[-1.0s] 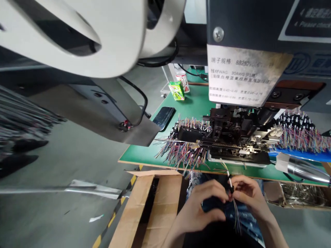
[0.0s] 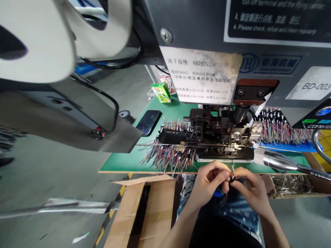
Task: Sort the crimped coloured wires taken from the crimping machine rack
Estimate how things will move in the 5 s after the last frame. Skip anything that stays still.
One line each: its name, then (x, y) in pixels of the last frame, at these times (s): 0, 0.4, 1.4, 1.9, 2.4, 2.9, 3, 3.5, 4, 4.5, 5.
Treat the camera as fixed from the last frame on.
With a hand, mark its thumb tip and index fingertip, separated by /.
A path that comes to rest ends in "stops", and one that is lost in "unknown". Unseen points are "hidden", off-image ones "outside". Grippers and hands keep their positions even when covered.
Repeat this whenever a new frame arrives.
coloured wire bundle with black sleeve: (232, 178) (231, 181) (229, 179) (227, 176) (228, 179) (230, 178) (231, 177) (230, 176) (229, 173) (227, 168) (228, 163)
left hand: (231, 172)/(229, 177) (234, 171)/(229, 179) (230, 173)/(227, 176) (227, 169)/(225, 171) (225, 176)/(226, 183) (228, 171)/(227, 177) (227, 172)/(227, 177) (226, 175)/(226, 175) (230, 175)/(236, 181) (231, 169)/(235, 178) (231, 164)/(233, 178)
right hand: (231, 181)/(228, 179) (231, 182)/(225, 173) (228, 179)/(228, 178) (229, 178)/(227, 177) (230, 180)/(225, 184) (231, 179)/(229, 178) (230, 179)/(227, 178) (228, 177)/(224, 174) (230, 172)/(225, 169) (233, 160)/(231, 155) (230, 155)/(228, 154)

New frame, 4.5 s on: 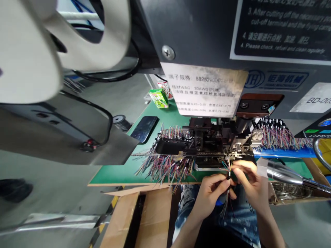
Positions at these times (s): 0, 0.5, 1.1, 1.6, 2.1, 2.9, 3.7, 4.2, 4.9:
coloured wire bundle with black sleeve: (229, 178) (229, 173) (229, 172) (230, 173) (230, 171) (229, 174) (228, 178) (228, 172) (228, 177)
left hand: (233, 180)/(237, 188) (233, 175)/(236, 188) (233, 173)/(236, 188) (234, 177)/(235, 190) (234, 175)/(236, 188) (233, 176)/(234, 187) (231, 181)/(230, 195) (233, 174)/(234, 188) (230, 181)/(231, 193)
right hand: (235, 169)/(232, 164) (231, 164)/(229, 163) (231, 163)/(228, 162) (232, 164)/(229, 163) (231, 162)/(228, 162) (231, 165)/(229, 164) (232, 169)/(232, 173) (231, 163)/(229, 163) (232, 169)/(232, 173)

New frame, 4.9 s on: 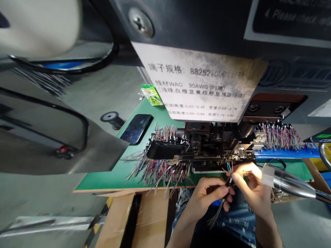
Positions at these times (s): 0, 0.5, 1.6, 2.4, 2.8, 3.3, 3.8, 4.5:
left hand: (231, 189)/(232, 199) (232, 182)/(235, 190) (233, 180)/(235, 190) (234, 182)/(230, 193) (230, 180)/(231, 191) (231, 188)/(232, 199) (234, 179)/(232, 193) (230, 185)/(231, 195)
right hand: (232, 173)/(232, 178) (230, 167)/(227, 165) (231, 167)/(227, 165) (232, 169)/(228, 168) (230, 167)/(226, 165) (231, 175)/(231, 178) (231, 166)/(229, 165) (232, 170)/(231, 169)

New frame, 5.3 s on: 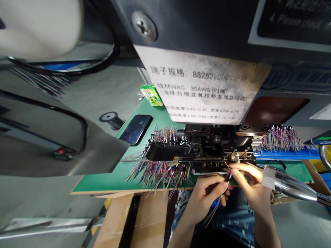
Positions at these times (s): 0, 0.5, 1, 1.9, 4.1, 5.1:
coloured wire bundle with black sleeve: (228, 179) (228, 179) (228, 178) (238, 212) hidden hidden
coloured wire bundle with black sleeve: hidden hidden hidden hidden (178, 199) (170, 193)
left hand: (228, 183)/(230, 194) (229, 181)/(230, 193) (228, 180)/(229, 194) (239, 217)/(242, 227) (189, 184)/(195, 185) (166, 202)/(164, 205)
right hand: (232, 169)/(228, 167) (231, 169)/(228, 167) (231, 167)/(228, 166) (240, 207)/(242, 213) (300, 191)/(288, 189) (211, 219)/(213, 224)

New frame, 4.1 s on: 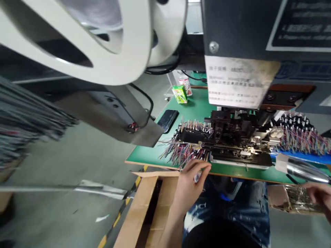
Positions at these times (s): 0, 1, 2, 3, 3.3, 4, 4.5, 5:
coloured wire bundle with black sleeve: (198, 175) (191, 170) (243, 185) (247, 184) (245, 186) (242, 184) (240, 180) (239, 181)
left hand: (207, 165)/(212, 167) (188, 176)/(187, 179) (237, 177)/(238, 177) (245, 179)/(238, 184) (242, 179)/(243, 178) (244, 179)/(241, 180) (243, 174)/(238, 176) (240, 167)/(236, 169)
right hand: (317, 190)/(304, 189) (223, 199)/(225, 205) (242, 190)/(237, 182) (246, 191)/(238, 178) (244, 191)/(237, 188) (241, 186)/(236, 184) (239, 181)/(236, 182) (237, 183)/(233, 180)

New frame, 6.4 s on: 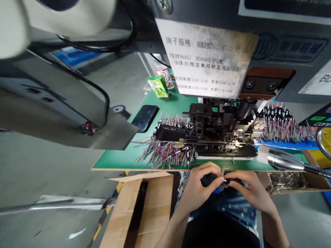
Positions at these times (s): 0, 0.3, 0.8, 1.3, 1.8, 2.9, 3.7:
coloured wire bundle with black sleeve: (226, 181) (227, 177) (227, 174) (227, 174) (231, 172) (229, 164) (226, 162)
left hand: (224, 177)/(222, 183) (224, 172)/(223, 177) (224, 173)/(223, 177) (225, 173)/(224, 177) (229, 178)/(227, 172) (233, 172)/(235, 171) (231, 162)/(230, 170)
right hand: (226, 181)/(221, 182) (225, 179)/(223, 175) (226, 178)/(225, 178) (225, 176)/(224, 174) (231, 172)/(228, 167) (231, 157)/(232, 155) (229, 153)/(228, 152)

